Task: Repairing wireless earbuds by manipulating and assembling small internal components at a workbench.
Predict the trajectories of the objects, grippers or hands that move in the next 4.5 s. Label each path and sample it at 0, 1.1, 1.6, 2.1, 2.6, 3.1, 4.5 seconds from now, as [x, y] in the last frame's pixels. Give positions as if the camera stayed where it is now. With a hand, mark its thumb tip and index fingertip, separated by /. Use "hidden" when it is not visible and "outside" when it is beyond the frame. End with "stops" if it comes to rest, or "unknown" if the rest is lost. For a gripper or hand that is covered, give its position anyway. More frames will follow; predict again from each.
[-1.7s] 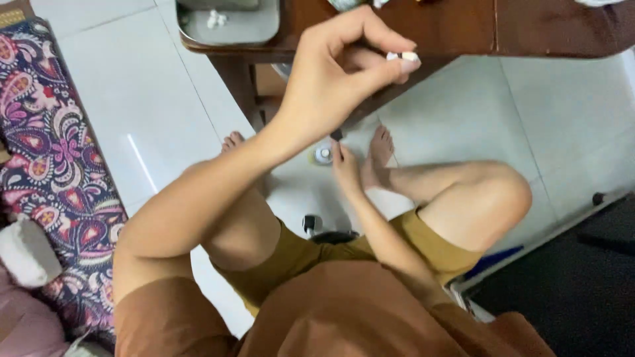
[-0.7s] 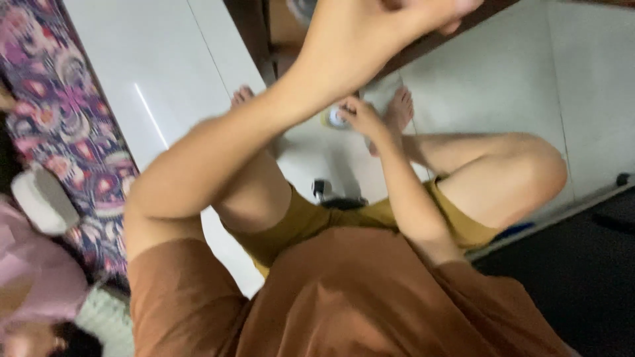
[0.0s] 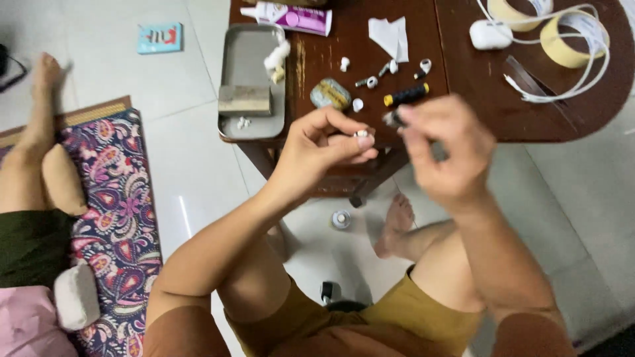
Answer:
small brush with yellow handle: [409, 121] [406, 137] [405, 142] [407, 142] [416, 143] [413, 145] [419, 137]
right hand: [402, 124]/[401, 113] [398, 132]/[380, 125] [398, 136]/[381, 128] [397, 137]/[382, 126] [408, 138]/[382, 129] [404, 139]/[378, 131] [407, 132]/[385, 125]

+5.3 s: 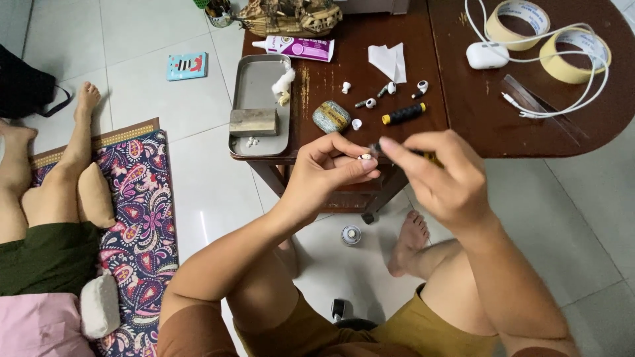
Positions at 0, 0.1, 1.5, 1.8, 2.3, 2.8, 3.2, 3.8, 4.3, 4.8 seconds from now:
small brush with yellow handle: [414, 154] [407, 163] [411, 151] [410, 154] [412, 155] [413, 156] [408, 159] [409, 162] [408, 152] [473, 115]
right hand: [403, 152]/[379, 147] [400, 156]/[375, 152] [403, 148]/[381, 143] [402, 149]/[380, 144] [400, 147]/[380, 142] [400, 149]/[379, 145] [397, 151]/[376, 146] [403, 154]/[379, 148] [400, 147]/[380, 141] [470, 100]/[468, 84]

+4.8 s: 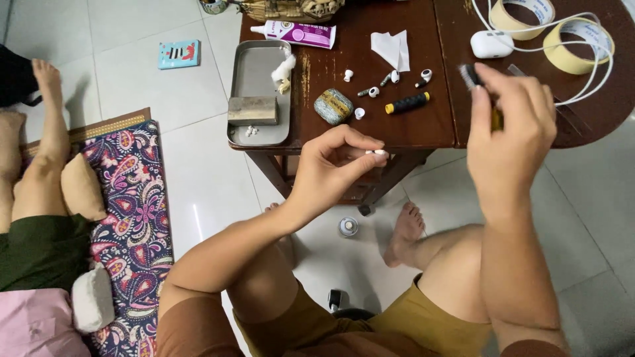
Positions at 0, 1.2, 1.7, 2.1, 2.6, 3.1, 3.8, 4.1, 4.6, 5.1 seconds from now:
small brush with yellow handle: [484, 100] hidden hidden hidden hidden hidden [463, 85] stops
purple and white glue tube: [299, 33] [299, 33] [299, 33] [299, 33] [299, 33] [299, 33] [299, 33] [299, 33] [310, 35] [331, 38]

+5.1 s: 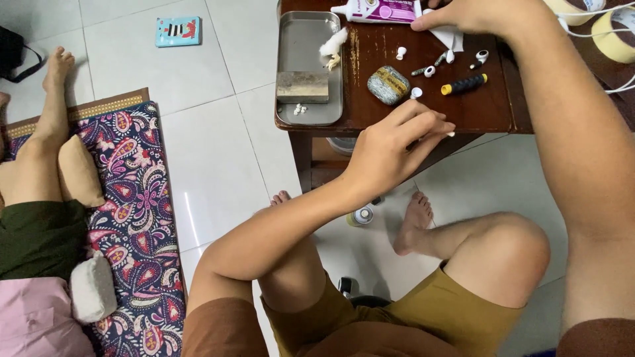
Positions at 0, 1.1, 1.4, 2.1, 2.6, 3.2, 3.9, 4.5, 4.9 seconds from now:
purple and white glue tube: [382, 10] hidden hidden hidden outside stops

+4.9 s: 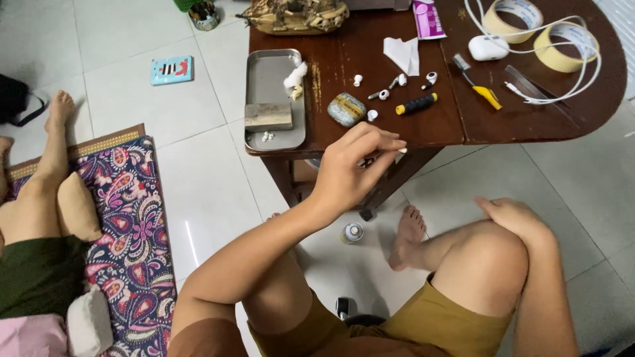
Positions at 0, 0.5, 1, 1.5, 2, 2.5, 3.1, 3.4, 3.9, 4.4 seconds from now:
white opened earbud: [402, 150] [402, 152] [403, 155] [409, 176] [389, 156] [375, 144] [379, 140] [374, 135] [361, 133] [364, 136]
left hand: [398, 150]/[400, 148] [396, 154]/[399, 149] [400, 156]/[404, 151] [416, 177]/[415, 171] [395, 161]/[389, 151] [381, 153]/[371, 147] [388, 149]/[375, 133] [384, 141]/[371, 128] [369, 135]/[356, 130] [373, 140]/[359, 135]
right hand: [476, 196]/[482, 225] [479, 196]/[488, 224] [496, 191]/[500, 199] [425, 150]/[395, 141] [401, 151]/[400, 134] [398, 147]/[393, 144] [394, 146]/[391, 142] [397, 136]/[393, 135] [381, 148]/[385, 143] [459, 88]/[451, 87]

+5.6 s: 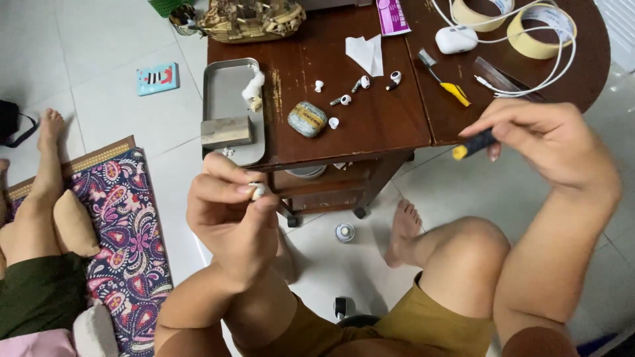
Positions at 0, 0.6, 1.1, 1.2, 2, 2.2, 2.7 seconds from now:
white opened earbud: [257, 191] [227, 255] [273, 258] [277, 256] [350, 206] [351, 197] [347, 188]
black thread spool with yellow ends: [476, 143] [453, 74] [425, 69] [424, 68] [405, 82] stops
left hand: [267, 195]/[246, 195] [251, 242]/[217, 258] [300, 246]/[271, 259] [301, 244]/[272, 258] [357, 216]/[345, 206] [355, 205]/[341, 194] [358, 200]/[343, 185]
right hand: [493, 126]/[467, 130] [468, 73]/[466, 62] [428, 65]/[433, 71] [424, 68]/[431, 74] [376, 212]/[360, 201] [365, 212]/[356, 193] [368, 193]/[362, 186]

